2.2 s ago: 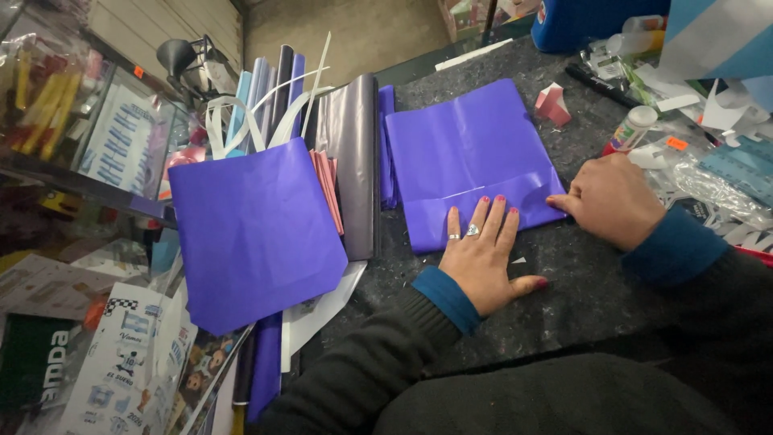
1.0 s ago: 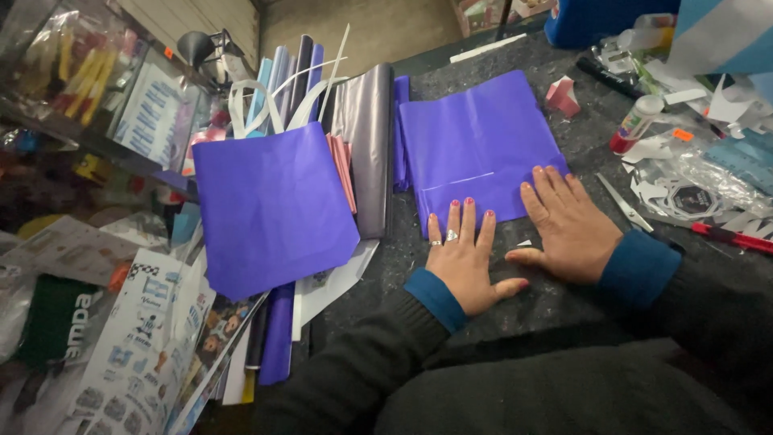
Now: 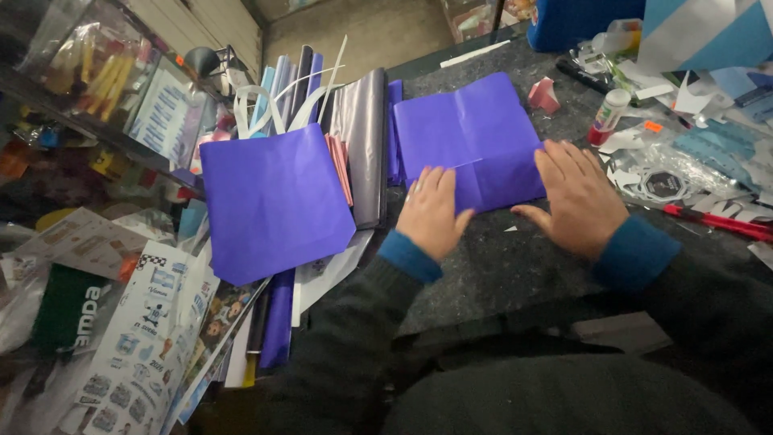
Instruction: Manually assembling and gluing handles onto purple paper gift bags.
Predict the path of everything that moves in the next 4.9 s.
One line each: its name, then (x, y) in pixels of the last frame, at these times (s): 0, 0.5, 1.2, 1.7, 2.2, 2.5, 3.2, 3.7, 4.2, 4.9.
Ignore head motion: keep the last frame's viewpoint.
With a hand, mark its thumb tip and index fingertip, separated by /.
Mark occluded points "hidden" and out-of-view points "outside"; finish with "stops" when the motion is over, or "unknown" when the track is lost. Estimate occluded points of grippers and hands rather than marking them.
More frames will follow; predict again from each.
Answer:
left hand: (469, 211)/(445, 169) (484, 209)/(476, 173) (503, 200)/(492, 206) (496, 200)/(491, 194) (471, 199)/(470, 194) (467, 192)/(463, 187) (393, 228)/(401, 203) (450, 268)/(423, 219) (468, 284)/(428, 223) (470, 288)/(441, 223)
right hand: (517, 212)/(541, 149) (529, 207)/(528, 148) (576, 225)/(565, 208) (569, 238)/(561, 223) (508, 266)/(483, 242) (481, 243)/(468, 241) (462, 227)/(461, 229) (471, 223)/(464, 227) (453, 210)/(464, 216) (456, 217)/(473, 216)

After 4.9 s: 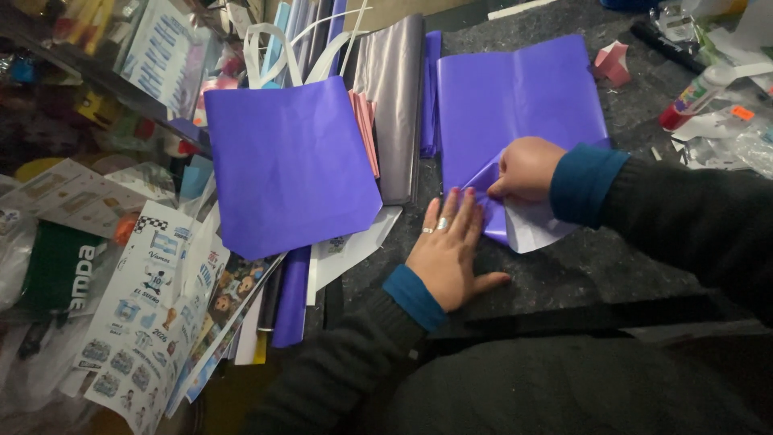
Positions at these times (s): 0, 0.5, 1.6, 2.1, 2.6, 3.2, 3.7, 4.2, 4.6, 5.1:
purple paper bag without handles: (521, 116) (524, 117) (542, 121) (543, 122) (546, 118) (548, 118) (547, 116) (549, 115) (543, 115) (540, 121)
left hand: (507, 276)/(480, 202) (508, 275)/(501, 217) (533, 245)/(513, 170) (557, 204)/(561, 197) (572, 181)/(577, 167) (575, 248)/(578, 238) (563, 239)/(574, 227) (568, 239)/(580, 196) (557, 240)/(586, 199) (551, 246)/(587, 199)
right hand: (493, 195)/(511, 194) (493, 191)/(511, 186) (670, 183)/(671, 168) (666, 200)/(657, 187) (671, 207)/(653, 191) (668, 216)/(629, 186) (665, 220)/(623, 186) (665, 220)/(620, 187) (656, 211)/(613, 185) (594, 163)/(563, 144)

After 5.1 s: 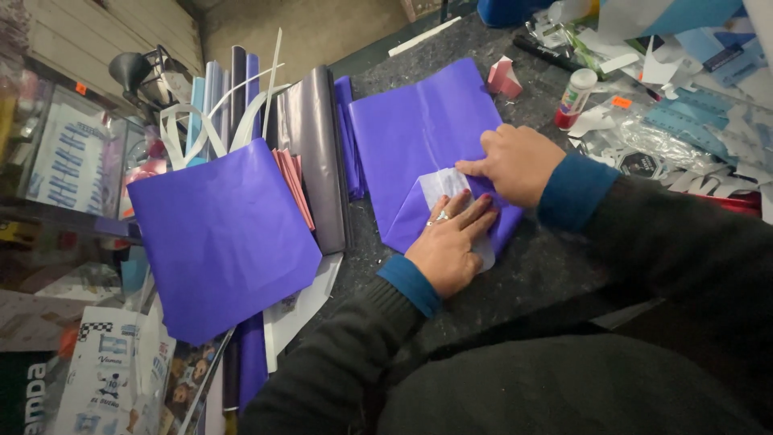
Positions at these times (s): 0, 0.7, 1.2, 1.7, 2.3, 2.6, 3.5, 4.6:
glue stick: (576, 94) (576, 94) (576, 94) (576, 94) (576, 94) (576, 94) (500, 112) (403, 172)
left hand: (473, 259)/(493, 209) (473, 251)/(491, 210) (472, 247)/(491, 208) (472, 245)/(489, 207) (437, 233)/(428, 194) (438, 248)/(416, 200) (443, 259)/(417, 201) (441, 263)/(412, 219)
right hand: (491, 175)/(462, 163) (571, 221)/(531, 192) (557, 237)/(512, 206) (553, 285)/(502, 268) (499, 231)/(485, 185) (497, 231)/(484, 185) (487, 125)/(495, 120) (395, 184)/(403, 176)

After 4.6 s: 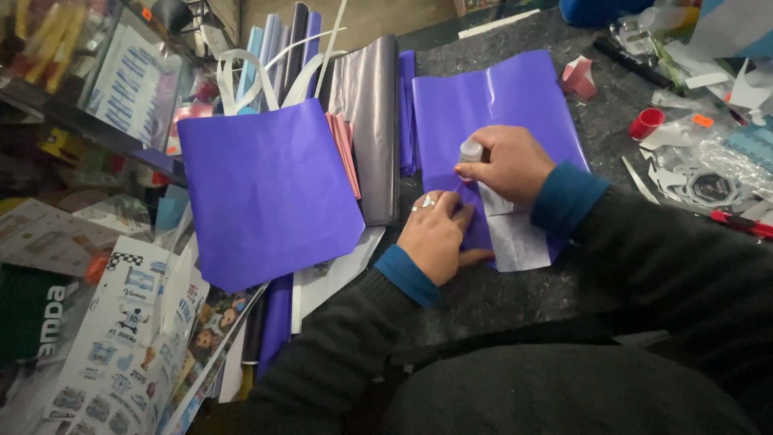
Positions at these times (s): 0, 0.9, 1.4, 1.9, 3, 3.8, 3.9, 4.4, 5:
glue stick: (471, 156) (474, 159) (468, 159) (485, 180) (487, 231) (579, 190) (572, 197) (552, 154) (562, 149)
left hand: (492, 254)/(469, 206) (483, 252)/(460, 222) (483, 251)/(463, 224) (479, 252)/(465, 225) (458, 232)/(465, 221) (467, 241)/(465, 220) stops
right hand: (459, 167)/(467, 160) (461, 171)/(470, 164) (458, 171)/(465, 166) (473, 192)/(482, 188) (478, 244)/(484, 230) (564, 201)/(566, 198) (560, 205)/(561, 202) (539, 161)/(546, 154) (547, 155)/(554, 150)

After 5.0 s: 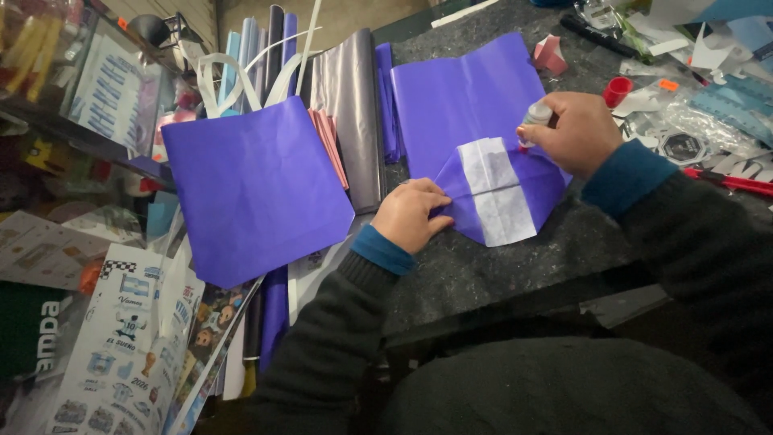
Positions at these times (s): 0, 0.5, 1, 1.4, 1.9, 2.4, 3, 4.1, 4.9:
glue stick: (535, 121) (530, 139) (552, 202) (564, 188) (556, 182) (543, 207) (517, 216) (504, 222) (615, 128)
right hand: (522, 128)/(528, 124) (521, 149)/(526, 142) (541, 216)/(543, 207) (551, 200)/(554, 191) (545, 195)/(549, 187) (531, 219)/(534, 211) (505, 230)/(512, 218) (490, 237)/(496, 220) (621, 140)/(633, 128)

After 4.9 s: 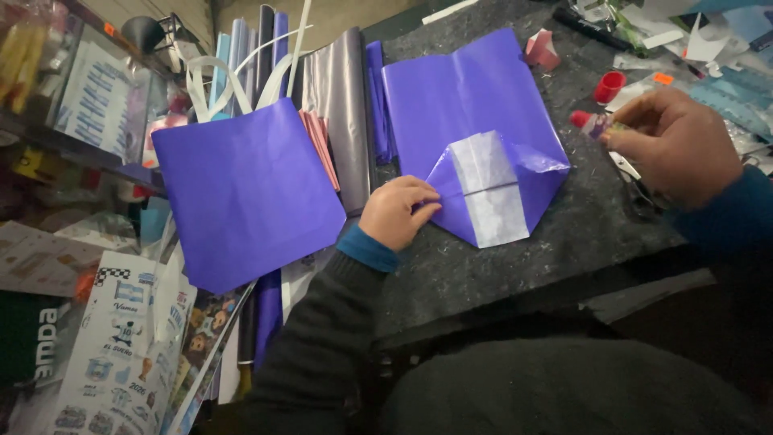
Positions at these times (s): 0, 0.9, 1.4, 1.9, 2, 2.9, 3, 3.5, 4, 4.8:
glue stick: (600, 126) (646, 65) (628, 76) (642, 74) stops
left hand: (438, 208)/(437, 196) (440, 192)/(433, 170) (438, 183)/(432, 171) (436, 183)/(431, 174) (434, 183)/(431, 174) (435, 188)/(434, 181) (434, 188)/(435, 182) (437, 193)/(440, 188) (438, 197)/(441, 194) (438, 202)/(438, 202)
right hand: (607, 138)/(619, 125) (647, 78)/(654, 44) (621, 89)/(625, 60) (548, 152)/(542, 149) (544, 157)/(537, 152) (542, 171)/(537, 165) (543, 174)/(538, 166) (546, 187)/(542, 176) (556, 189)/(537, 183) (566, 198)/(541, 182)

